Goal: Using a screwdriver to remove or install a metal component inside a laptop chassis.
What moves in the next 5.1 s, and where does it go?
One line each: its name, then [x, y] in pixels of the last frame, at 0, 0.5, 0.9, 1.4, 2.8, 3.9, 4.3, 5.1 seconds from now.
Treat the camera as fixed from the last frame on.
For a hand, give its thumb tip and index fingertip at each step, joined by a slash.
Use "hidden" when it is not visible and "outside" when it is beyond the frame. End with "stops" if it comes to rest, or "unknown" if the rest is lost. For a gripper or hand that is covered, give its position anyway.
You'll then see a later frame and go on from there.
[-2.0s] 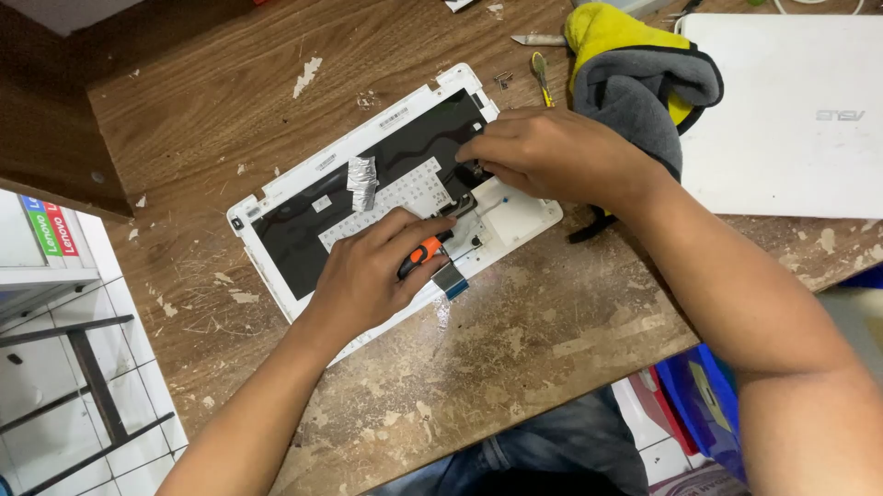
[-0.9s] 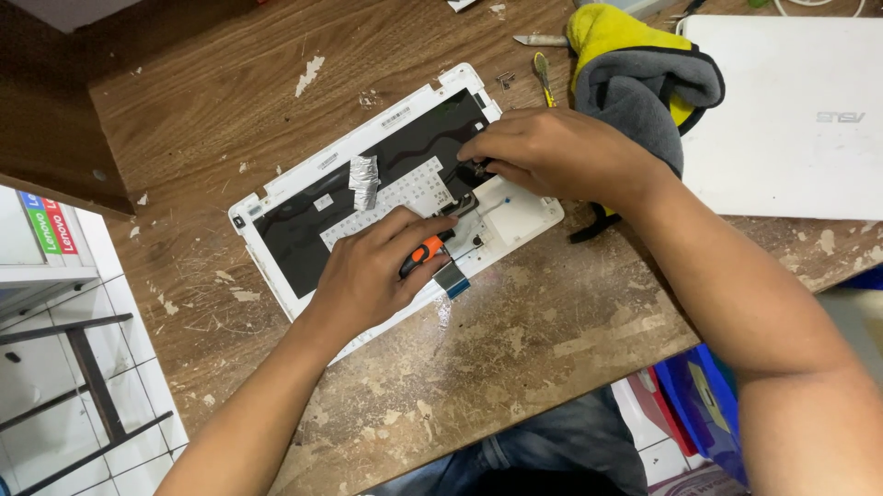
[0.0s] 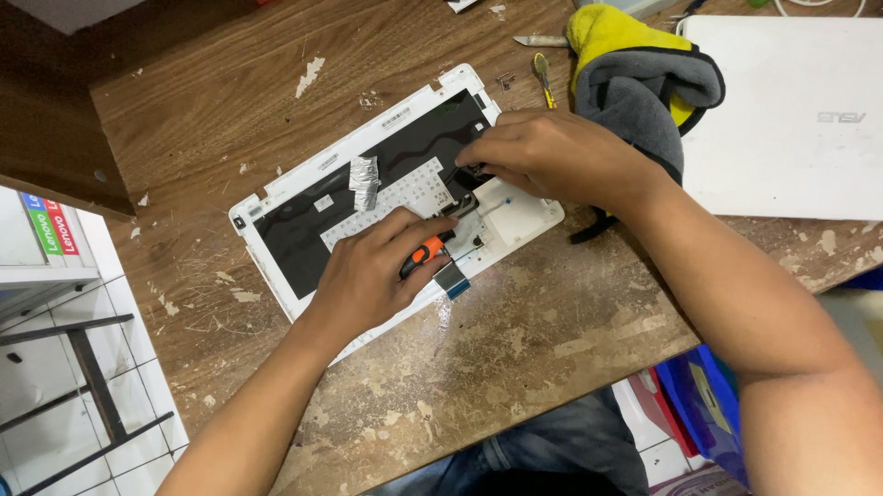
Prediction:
orange and black screwdriver: [428, 251] [428, 250] [427, 251] [428, 250] [429, 250] [466, 252] [462, 267] [476, 289]
gray metal bracket plate: hidden hidden hidden hidden [371, 289] [371, 289] [403, 279] [404, 289]
flat ribbon cable with blue tip: [451, 280] [451, 280] [451, 280] [451, 280] hidden [418, 210] [409, 183] [409, 186]
left hand: [442, 260]/[455, 224] [442, 261]/[455, 225] [442, 260]/[455, 224] [442, 260]/[455, 224] [423, 266]/[412, 255] [406, 232]/[411, 183] [406, 224]/[400, 180] [406, 226]/[403, 186]
right hand: [492, 169]/[473, 168] [493, 167]/[472, 167] [493, 170]/[477, 165] [490, 173]/[480, 168] [429, 280]/[419, 247] [468, 260]/[462, 246] [465, 262]/[471, 244] [466, 270]/[474, 254]

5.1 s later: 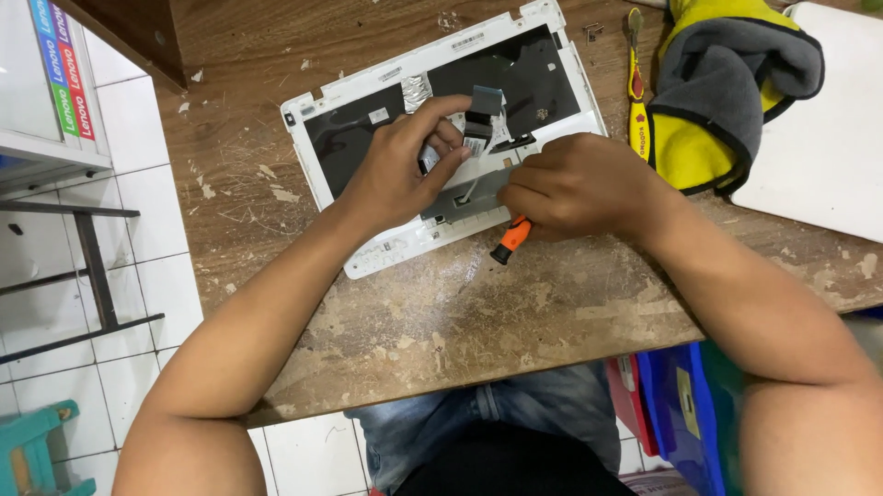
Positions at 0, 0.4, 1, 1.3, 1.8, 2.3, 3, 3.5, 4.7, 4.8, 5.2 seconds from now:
orange and black screwdriver: [516, 234] [511, 208] [503, 189] [510, 187] [599, 144] [603, 76] [570, 91] [527, 135] [548, 128] stops
gray metal bracket plate: [476, 196] [471, 194] [466, 180] [462, 175] [486, 141] [515, 91] [543, 95] [496, 118] [510, 146] [518, 147] [518, 146]
yellow toothbrush: [636, 87] [636, 87] [636, 87] [636, 87] [636, 87] [636, 87] [636, 87] [636, 87] [646, 17] [637, 36] [629, 43]
flat ribbon cable with blue tip: [483, 109] [482, 111] [484, 118] [480, 120] [491, 204] stops
left hand: [464, 154]/[475, 108] [463, 155]/[476, 112] [463, 155]/[476, 117] [463, 155]/[476, 120] [462, 155]/[473, 131] [504, 257]/[518, 184] [473, 196]/[456, 159] [448, 123]/[452, 122] [492, 159]/[473, 144] [493, 157]/[479, 143] [493, 156]/[476, 134]
right hand: [511, 212]/[522, 199] [507, 197]/[531, 183] [498, 178]/[524, 168] [512, 152]/[530, 166] [559, 131]/[563, 130] [560, 90]/[568, 117] [535, 114]/[531, 129] [512, 152]/[506, 161] [606, 63]/[635, 84] [619, 76]/[650, 99] [631, 92]/[649, 110]

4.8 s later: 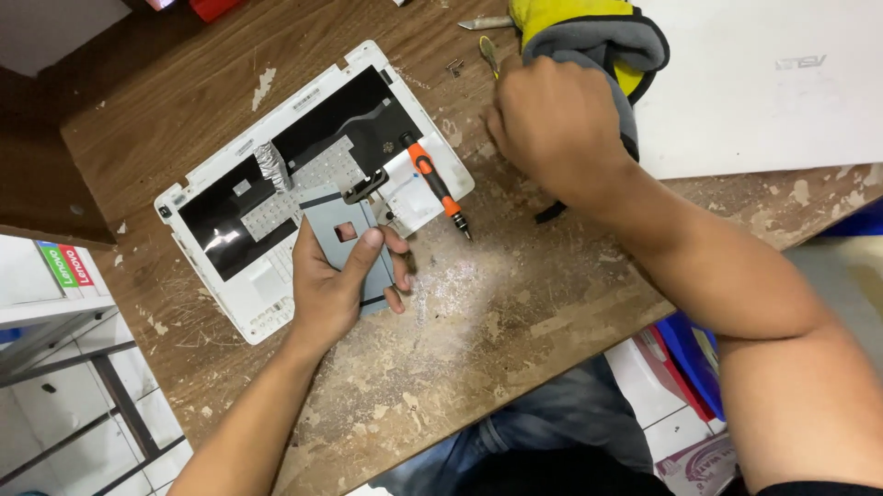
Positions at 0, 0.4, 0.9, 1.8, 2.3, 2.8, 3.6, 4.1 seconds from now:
gray metal bracket plate: [350, 247] [352, 243] [361, 249] [362, 250] [390, 255] [373, 242] [351, 250] [366, 248]
yellow toothbrush: [493, 62] [494, 68] [397, 192] [376, 201] [351, 228] [390, 182] [375, 191] [377, 194]
left hand: [377, 232]/[364, 221] [376, 231]/[360, 212] [369, 232]/[378, 197] [356, 230]/[383, 210] [392, 249]/[415, 220] [372, 235]/[393, 203] [347, 225]/[377, 213] [363, 229]/[389, 208]
right hand: [493, 101]/[529, 112] [513, 108]/[538, 118] [456, 170]/[448, 167] [424, 182]/[444, 182] [407, 201]/[418, 201] [425, 165]/[441, 159] [415, 174]/[436, 174] [417, 178]/[433, 178]

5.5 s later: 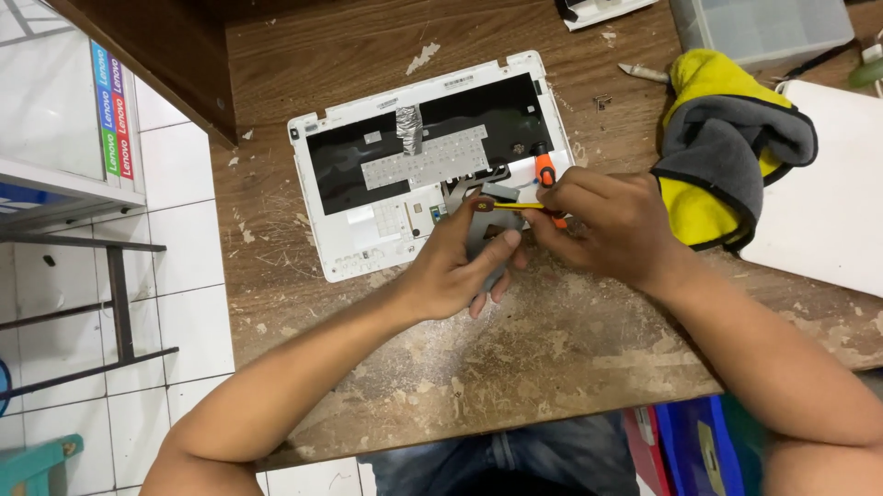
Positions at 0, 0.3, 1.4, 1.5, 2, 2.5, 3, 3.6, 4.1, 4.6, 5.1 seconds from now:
gray metal bracket plate: [494, 234] [493, 240] [491, 230] [488, 227] [471, 221] [472, 222] [490, 234] [478, 224] [490, 231] [484, 225] [467, 217]
yellow toothbrush: [524, 207] [527, 209] [514, 205] [515, 204] [543, 173] [536, 182] [522, 193] [548, 177] [531, 185] [513, 204] [531, 182]
left hand: [510, 232]/[518, 220] [505, 236]/[519, 226] [507, 232]/[521, 199] [504, 227]/[519, 201] [485, 206]/[498, 192] [486, 214]/[498, 203] [505, 234]/[520, 209] [506, 223]/[506, 209] [510, 238]/[520, 200] [502, 235]/[512, 194] [487, 217]/[492, 193]
right hand: [533, 205]/[548, 209] [529, 209]/[541, 203] [528, 205]/[528, 205] [529, 199]/[531, 202] [550, 173]/[557, 174] [544, 184]/[554, 185] [530, 190]/[541, 198] [559, 176]/[575, 182] [539, 180]/[552, 190] [521, 202]/[528, 203] [539, 180]/[548, 185]

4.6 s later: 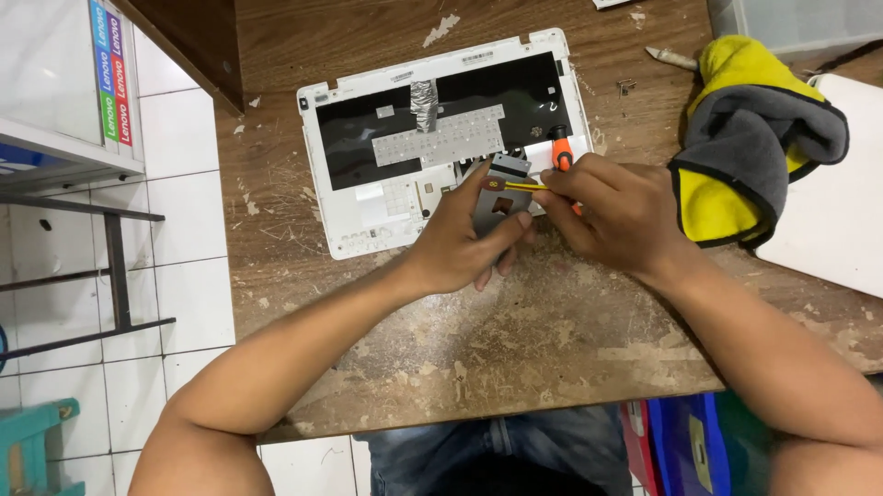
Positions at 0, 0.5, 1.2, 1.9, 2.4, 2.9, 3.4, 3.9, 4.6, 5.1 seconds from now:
gray metal bracket plate: [501, 208] [484, 198] [468, 186] [478, 194] [481, 199] [466, 182] [480, 195] [481, 185] [498, 202] [501, 208]
yellow toothbrush: [531, 187] [551, 165] [535, 178] [550, 174] [559, 166] [559, 169] [555, 171] [536, 175] [536, 183] [537, 184]
left hand: [519, 219]/[531, 177] [505, 199]/[512, 175] [465, 149]/[479, 155] [485, 165]/[501, 167] [492, 178]/[503, 161] [472, 155]/[483, 123] [478, 164]/[495, 175] [474, 169]/[468, 181] [502, 189]/[484, 218] [499, 198]/[491, 214]
right hand: [540, 186]/[547, 188] [559, 164]/[569, 170] [546, 178]/[556, 186] [561, 166]/[573, 181] [568, 166]/[585, 172] [569, 173]/[575, 172] [561, 168]/[569, 175] [548, 185]/[547, 195] [546, 189]/[550, 199] [545, 191]/[552, 206]

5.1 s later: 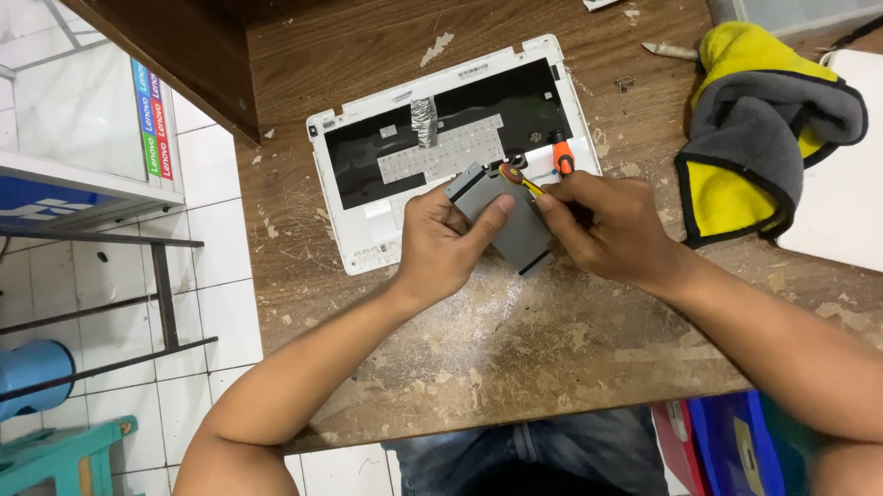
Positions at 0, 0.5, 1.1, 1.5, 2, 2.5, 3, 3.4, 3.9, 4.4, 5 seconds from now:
gray metal bracket plate: [501, 216] [497, 215] [454, 171] [431, 153] [454, 172] [505, 219] [441, 169] [443, 167] [479, 197] [505, 217] [494, 205]
left hand: [498, 207]/[491, 223] [505, 202]/[499, 212] [437, 152]/[437, 171] [410, 136]/[410, 143] [445, 150]/[439, 161] [519, 211]/[507, 214] [427, 144]/[426, 159] [427, 146]/[426, 158] [468, 176]/[462, 184] [508, 204]/[504, 209] [500, 181]/[494, 191]
right hand: [542, 197]/[551, 211] [543, 198]/[550, 205] [545, 191]/[553, 199] [540, 195]/[551, 199] [545, 193]/[552, 201] [549, 192]/[557, 196] [543, 196]/[554, 199] [542, 204]/[544, 203] [542, 203]/[543, 208] [550, 187]/[545, 191] [545, 192]/[550, 193]

